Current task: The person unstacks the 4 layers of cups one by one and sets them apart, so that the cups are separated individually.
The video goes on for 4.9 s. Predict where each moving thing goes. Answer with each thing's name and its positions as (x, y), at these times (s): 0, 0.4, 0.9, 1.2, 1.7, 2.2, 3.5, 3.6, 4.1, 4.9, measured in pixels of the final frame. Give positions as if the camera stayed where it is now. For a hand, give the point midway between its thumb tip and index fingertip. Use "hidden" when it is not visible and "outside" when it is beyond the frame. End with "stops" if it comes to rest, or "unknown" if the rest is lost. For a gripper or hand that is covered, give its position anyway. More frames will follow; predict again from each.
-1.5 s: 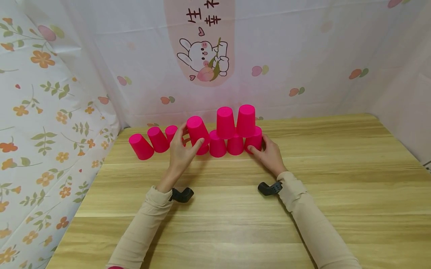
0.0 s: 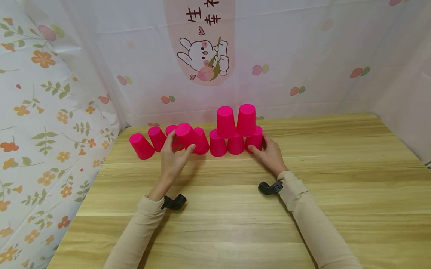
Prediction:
pink plastic cup: (187, 136) (182, 137) (176, 137) (171, 139) (156, 145) (148, 150) (131, 156) (130, 156) (129, 158) (132, 160)
left hand: (190, 139) (186, 140) (179, 139) (173, 141) (157, 146) (147, 150) (129, 155) (128, 155) (128, 157) (130, 144)

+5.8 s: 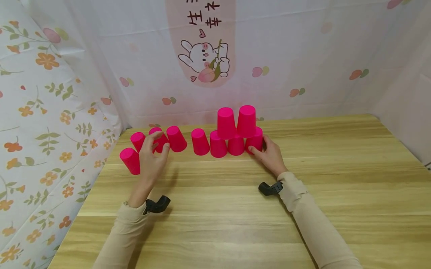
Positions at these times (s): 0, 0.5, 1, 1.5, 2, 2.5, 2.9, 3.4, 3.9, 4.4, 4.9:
left hand: (166, 138) (187, 137) (198, 138) (203, 138) (202, 140) (205, 140) (206, 140) (208, 140) (210, 141) (211, 144) (211, 144)

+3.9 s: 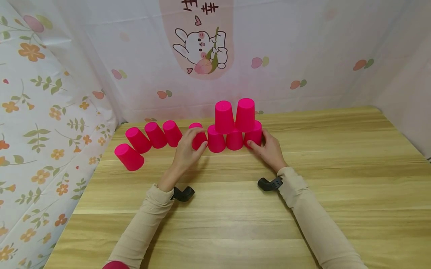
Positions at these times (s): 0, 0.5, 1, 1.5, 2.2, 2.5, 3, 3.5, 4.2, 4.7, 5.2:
pink plastic cup: (224, 117) (224, 117) (224, 117) (224, 117) (224, 117) (224, 117) (224, 116) (224, 115) (221, 113) (210, 127) (197, 137)
left hand: (208, 136) (208, 139) (209, 140) (210, 134) (217, 122) (221, 118) (225, 114) (225, 113) (222, 111) (210, 123) (199, 136)

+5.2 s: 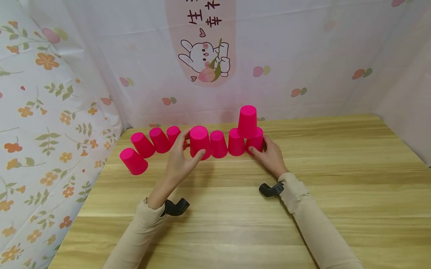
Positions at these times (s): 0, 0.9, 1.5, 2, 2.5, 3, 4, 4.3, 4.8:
pink plastic cup: (200, 142) (206, 156) (194, 153) (179, 154) (171, 157) (166, 157) stops
left hand: (202, 141) (208, 153) (194, 151) (178, 153) (170, 154) (164, 155) (162, 156) (161, 153) (163, 145)

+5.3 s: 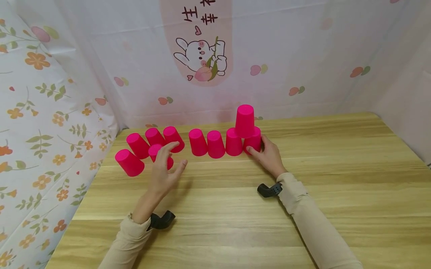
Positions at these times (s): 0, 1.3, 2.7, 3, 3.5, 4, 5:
left hand: (184, 153) (208, 158) (216, 138) (217, 137) (225, 136) (235, 134) (245, 122)

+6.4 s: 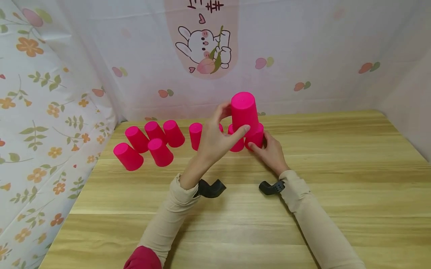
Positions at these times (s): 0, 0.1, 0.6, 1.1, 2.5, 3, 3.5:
pink plastic cup: (244, 113) (240, 119) (197, 143) (189, 142) (224, 187) (206, 170) (174, 161)
left hand: (244, 116) (238, 120) (197, 145) (189, 146) (224, 186) (207, 172) (174, 165)

